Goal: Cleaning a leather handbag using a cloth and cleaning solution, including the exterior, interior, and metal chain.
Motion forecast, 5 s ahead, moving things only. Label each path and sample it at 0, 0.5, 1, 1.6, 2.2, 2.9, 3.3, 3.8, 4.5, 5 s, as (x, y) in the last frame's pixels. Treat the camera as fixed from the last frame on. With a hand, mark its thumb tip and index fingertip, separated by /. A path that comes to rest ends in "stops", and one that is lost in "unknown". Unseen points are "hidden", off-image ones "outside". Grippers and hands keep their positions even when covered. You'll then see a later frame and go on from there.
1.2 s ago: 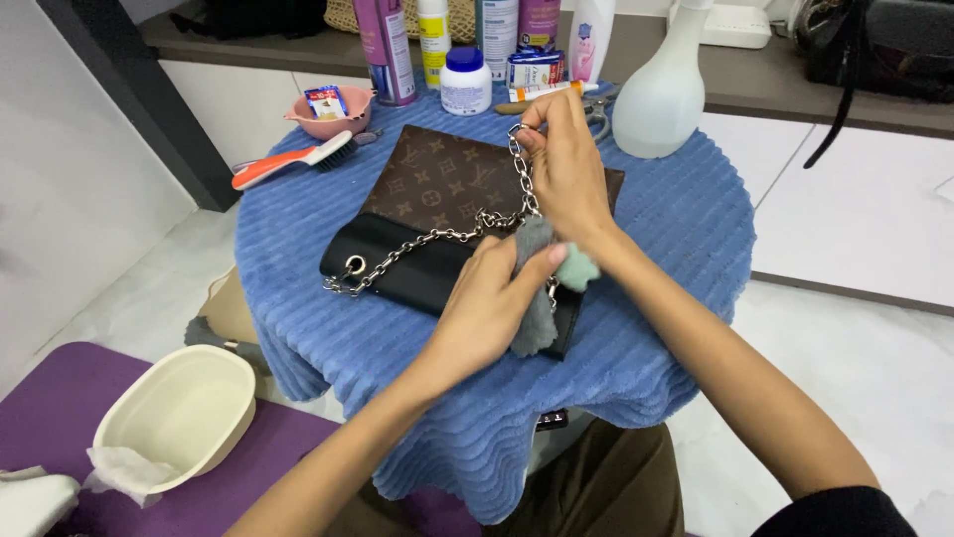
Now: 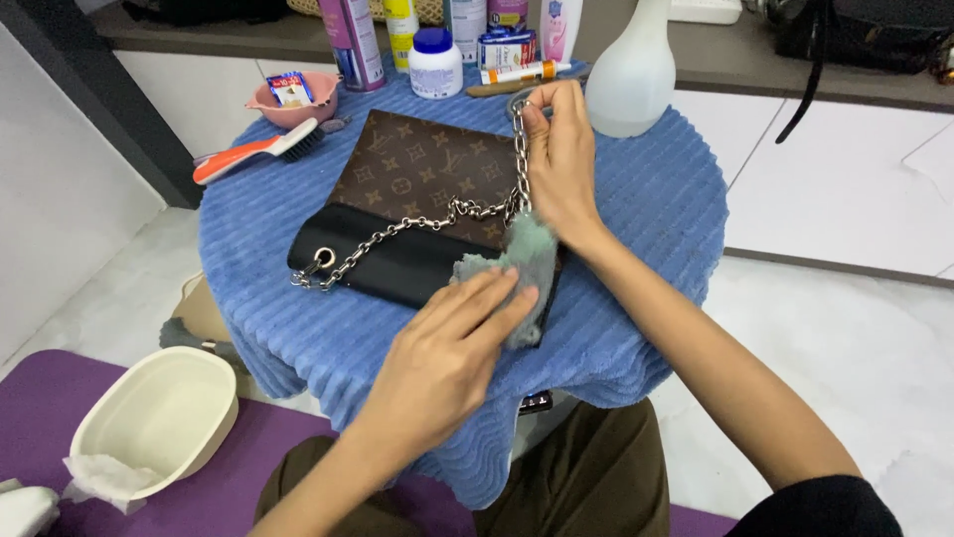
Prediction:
grey-green cleaning cloth: (516, 272) (407, 249) (343, 265) (141, 149) (228, 143) (224, 153) (219, 155) (206, 158) (371, 21) (412, 15)
silver handbag chain strap: (492, 209) (487, 208) (485, 208) (438, 223) (389, 242) (341, 304) (332, 200) (363, 331) (384, 280) (384, 280)
left hand: (490, 335)/(531, 296) (397, 280)/(412, 229) (326, 329)/(360, 278) (71, 94)/(192, 120) (209, 131)/(221, 129) (205, 142)/(207, 150) (194, 137)/(207, 143) (182, 138)/(193, 149) (375, 20)/(376, 4) (369, 13)/outside
right hand: (531, 103)/(530, 119) (529, 97)/(526, 118) (533, 97)/(532, 117) (464, 229)/(466, 213) (418, 254)/(434, 226) (369, 225)/(348, 210) (311, 95)/(321, 65) (413, 343)/(416, 322) (430, 186)/(428, 196) (442, 176)/(439, 189)

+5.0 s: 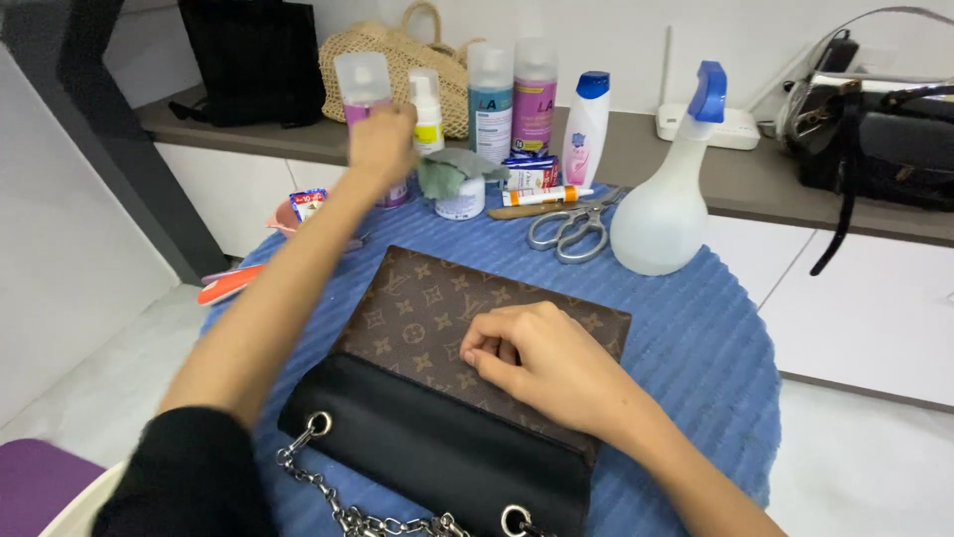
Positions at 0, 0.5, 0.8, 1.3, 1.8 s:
white and purple toothbrush: hidden (285, 259) (280, 262) (293, 207) (269, 249)
left hand: (404, 144)/(410, 126) (269, 257)/(271, 247) (256, 272)/(268, 269) (272, 227)/(286, 224) (269, 289)/(261, 269)
right hand: (473, 356)/(468, 369) (479, 350)/(474, 365) (477, 351)/(473, 367) (476, 354)/(472, 367) (708, 160)/(795, 127)

